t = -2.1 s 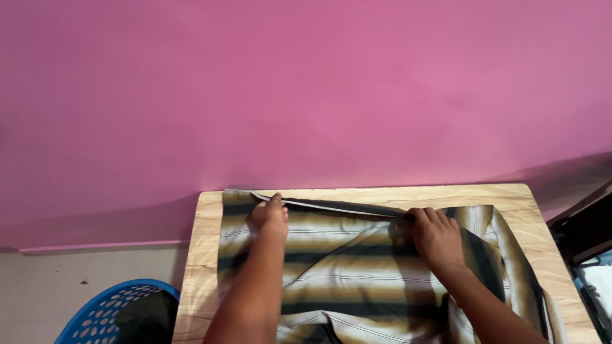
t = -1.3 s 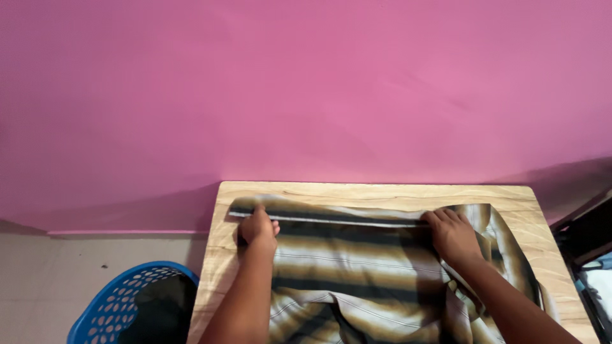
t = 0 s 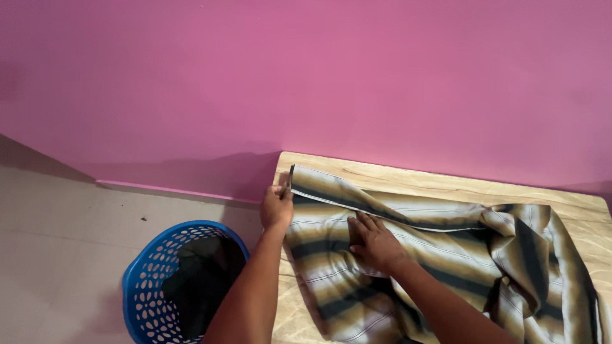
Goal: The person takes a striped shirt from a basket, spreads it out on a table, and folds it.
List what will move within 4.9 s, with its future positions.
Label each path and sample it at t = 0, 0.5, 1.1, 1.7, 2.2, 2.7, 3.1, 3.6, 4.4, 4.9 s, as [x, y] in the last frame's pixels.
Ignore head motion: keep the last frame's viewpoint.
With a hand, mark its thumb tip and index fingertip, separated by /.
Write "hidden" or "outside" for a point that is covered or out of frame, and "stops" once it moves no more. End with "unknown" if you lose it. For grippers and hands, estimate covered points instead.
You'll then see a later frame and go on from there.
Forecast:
brown, black and white striped shirt: [435, 275] [426, 270] [426, 275] [453, 294] [460, 307] [443, 299] [442, 295] [441, 292] stops
left hand: [292, 191]/[281, 191] [306, 201]/[301, 202] [344, 228]/[338, 210] [420, 289]/[410, 277] [398, 300]/[388, 282] [321, 282]/[293, 269] [343, 245]/[338, 247] [368, 267]/[356, 247] [317, 218]/[317, 231] [339, 233]/[335, 238]
right hand: [352, 251]/[351, 217] [390, 231]/[391, 222] [433, 262]/[438, 243] [525, 311]/[526, 290] [562, 292]/[587, 270] [412, 329]/[404, 311] [355, 317]/[358, 284] [395, 255]/[389, 260] [357, 331]/[352, 313] [380, 294]/[388, 292]

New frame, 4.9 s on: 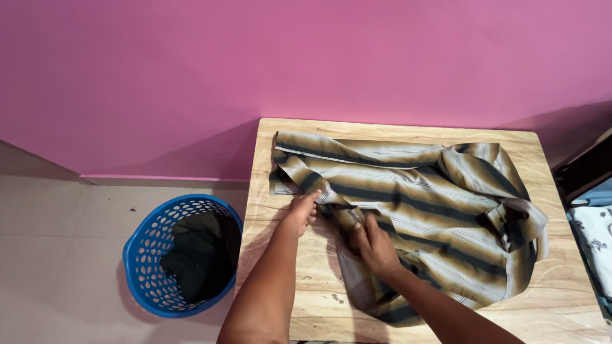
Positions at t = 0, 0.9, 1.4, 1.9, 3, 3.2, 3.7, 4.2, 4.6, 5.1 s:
brown, black and white striped shirt: [409, 220] [400, 218] [397, 219] [384, 225] [401, 207] [397, 202] [396, 198] [402, 196] [405, 197] [395, 199]
left hand: [320, 191]/[317, 198] [285, 197]/[271, 204] [290, 197]/[268, 180] [369, 207]/[357, 194] [349, 185]/[330, 163] [343, 172]/[324, 157] [317, 137]/[310, 146] [306, 150]/[308, 157] [314, 158]/[283, 153] [362, 161]/[340, 142]
right hand: [357, 226]/[363, 226] [324, 290]/[317, 273] [327, 277]/[323, 260] [464, 252]/[485, 236] [438, 206]/[452, 182] [443, 191]/[452, 184] [472, 154]/[491, 146] [500, 158]/[508, 156] [485, 180]/[494, 182] [465, 159]/[479, 152]

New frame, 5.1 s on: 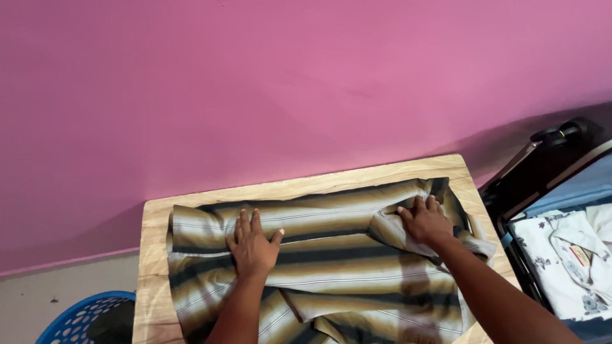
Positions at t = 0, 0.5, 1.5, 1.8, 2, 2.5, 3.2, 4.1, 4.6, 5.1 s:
brown, black and white striped shirt: [325, 269] [329, 272] [331, 277] [330, 276] [327, 279] [324, 278] [318, 270] [331, 280] [330, 279] [323, 285]
left hand: [281, 231]/[254, 210] [283, 235]/[238, 214] [199, 232]/[165, 226] [284, 233]/[265, 208] [275, 236]/[241, 215] [274, 234]/[242, 212] [272, 234]/[244, 209] [272, 239]/[246, 220] [228, 256]/[228, 247] [217, 262]/[217, 255]
right hand: [398, 208]/[414, 193] [398, 205]/[425, 189] [316, 242]/[324, 213] [316, 243]/[323, 214] [314, 244]/[322, 215] [310, 236]/[321, 208] [351, 221]/[371, 197] [359, 243]/[364, 228] [370, 234]/[372, 227] [367, 246]/[370, 236]

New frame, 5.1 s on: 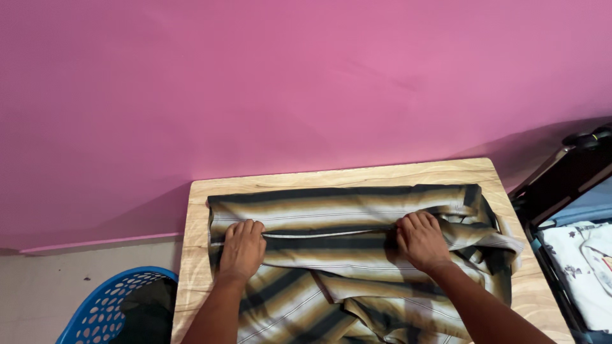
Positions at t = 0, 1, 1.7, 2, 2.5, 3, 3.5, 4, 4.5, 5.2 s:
brown, black and white striped shirt: [359, 266] [352, 266] [365, 272] [370, 272] [366, 267] stops
left hand: [262, 238]/[262, 231] [300, 228]/[294, 210] [492, 260]/[469, 226] [442, 216]/[440, 213] [360, 218]/[353, 223] [354, 247]/[318, 225] [307, 224]/[298, 214] [324, 242]/[313, 223] [321, 227]/[320, 216] [343, 200]/[333, 198]
right hand: [400, 233]/[403, 225] [452, 231]/[453, 213] [494, 222]/[501, 214] [478, 240]/[475, 214] [439, 248]/[439, 240] [459, 222]/[454, 225] [466, 218]/[463, 221] [455, 225]/[457, 226] [450, 222]/[455, 217] [407, 248]/[414, 232]

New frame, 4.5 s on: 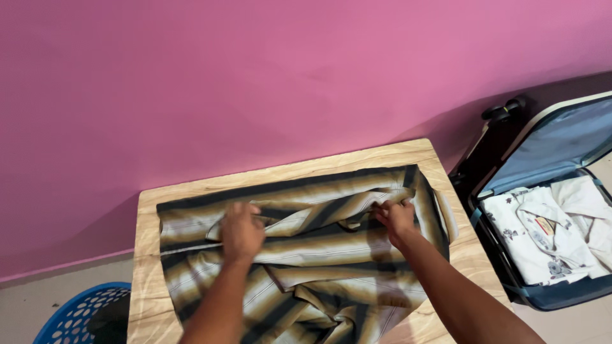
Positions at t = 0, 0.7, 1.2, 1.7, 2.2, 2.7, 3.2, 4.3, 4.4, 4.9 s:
left hand: [257, 221]/[255, 212] [277, 194]/[269, 193] [296, 239]/[282, 220] [256, 191]/[242, 194] [255, 203]/[236, 193] [251, 195]/[242, 196] [230, 198]/[223, 207] [217, 203]/[203, 208] [220, 209]/[212, 213] [216, 201]/[217, 203]
right hand: [386, 203]/[392, 199] [345, 233]/[351, 217] [347, 241]/[345, 215] [357, 222]/[358, 207] [364, 198]/[372, 181] [314, 234]/[319, 209] stops

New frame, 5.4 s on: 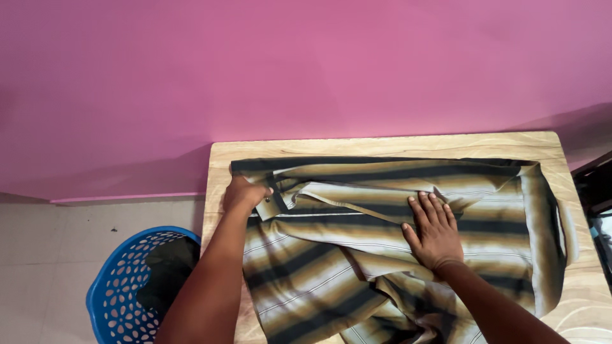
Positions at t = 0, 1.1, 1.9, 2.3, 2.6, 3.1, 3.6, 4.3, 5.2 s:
left hand: [271, 192]/[247, 183] [303, 192]/[298, 178] [417, 238]/[422, 217] [437, 233]/[435, 230] [449, 232]/[442, 225] [443, 227]/[437, 226] [452, 248]/[447, 242] [446, 211]/[434, 190] [449, 216]/[429, 182]
right hand: [405, 225]/[413, 196] [409, 224]/[417, 195] [472, 190]/[483, 176] [508, 172]/[512, 173] [497, 172]/[499, 175] [495, 177]/[531, 158] [521, 185]/[535, 152] [522, 177]/[520, 163] [522, 179]/[528, 169]

